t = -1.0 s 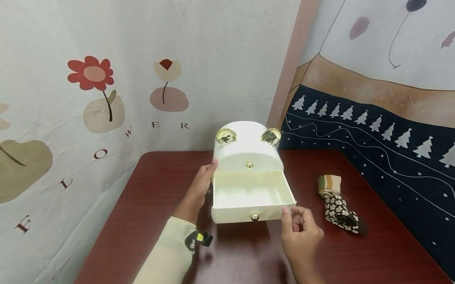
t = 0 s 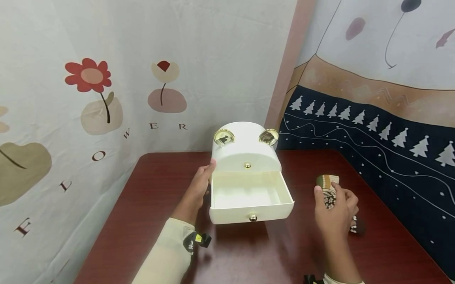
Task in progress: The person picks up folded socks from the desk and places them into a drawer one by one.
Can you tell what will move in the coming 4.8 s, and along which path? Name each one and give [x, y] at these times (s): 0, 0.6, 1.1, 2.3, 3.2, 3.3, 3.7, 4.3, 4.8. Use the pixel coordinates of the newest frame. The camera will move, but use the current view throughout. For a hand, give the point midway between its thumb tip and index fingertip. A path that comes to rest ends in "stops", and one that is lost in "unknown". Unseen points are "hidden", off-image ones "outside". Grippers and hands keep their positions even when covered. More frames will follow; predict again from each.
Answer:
dark brown floral folded socks: [330, 201] [330, 201] [330, 210] [332, 209] [330, 203] [330, 200] [328, 192] [314, 181] [292, 176]
right hand: [321, 185] [329, 188] [326, 196] [326, 209] [324, 199] [324, 198] [320, 192] [306, 181] [284, 176]

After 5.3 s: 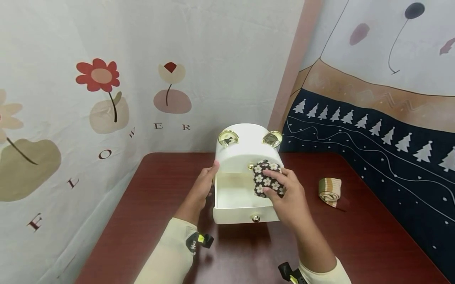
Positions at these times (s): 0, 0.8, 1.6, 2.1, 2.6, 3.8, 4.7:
dark brown floral folded socks: [268, 178] [237, 186] [225, 198] [225, 199] [234, 196] stops
right hand: [258, 182] [227, 188] [221, 194] [224, 196] [230, 194] [276, 183] [305, 174]

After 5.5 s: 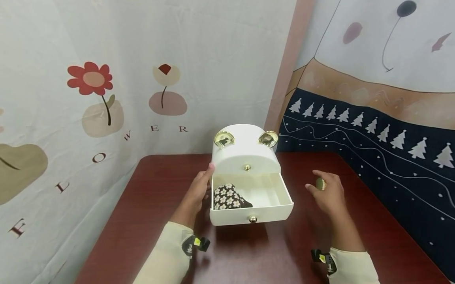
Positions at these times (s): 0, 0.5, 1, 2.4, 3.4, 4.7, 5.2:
white rectangular drawer with gold knob: [250, 200] [250, 200] [250, 200] [249, 195] [246, 186] [245, 182] [245, 182]
right hand: [305, 179] [285, 186] [255, 214] [243, 210] [238, 190] [237, 196] [235, 202]

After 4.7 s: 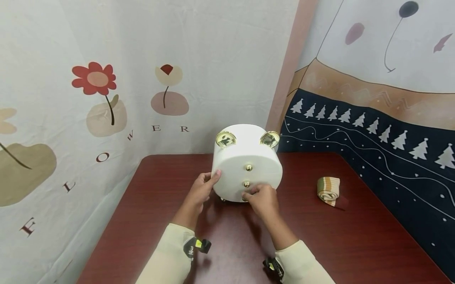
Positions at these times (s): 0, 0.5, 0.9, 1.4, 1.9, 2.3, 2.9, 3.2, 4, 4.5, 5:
white curved-base drawer with gold knob: [244, 196] [245, 195] [245, 195] [245, 198] [246, 204] [248, 210] stops
right hand: [238, 196] [237, 202] [238, 203] [239, 209] [240, 220] [245, 231] [244, 238] [246, 239] [286, 201] [307, 193] [318, 187]

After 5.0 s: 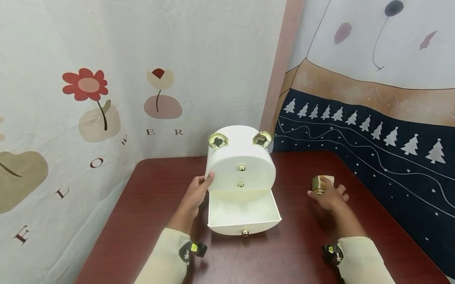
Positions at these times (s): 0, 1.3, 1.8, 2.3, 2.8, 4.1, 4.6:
cream, orange and green striped rolled socks: [323, 185] [320, 187] [314, 189] [310, 189] [293, 186] [248, 201] [235, 208]
right hand: [312, 185] [312, 185] [306, 191] [300, 189] [283, 187] [238, 206] [228, 209]

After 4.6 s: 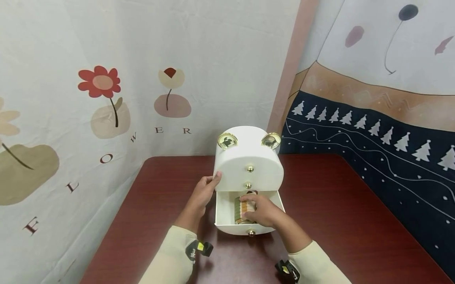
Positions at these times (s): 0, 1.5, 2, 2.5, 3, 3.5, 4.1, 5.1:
white curved-base drawer with gold knob: [250, 215] [250, 215] [250, 215] [250, 211] [247, 203] [246, 198] stops
right hand: [235, 209] [246, 228] [242, 239] [243, 230] [242, 215] [242, 207] [242, 203] [241, 202]

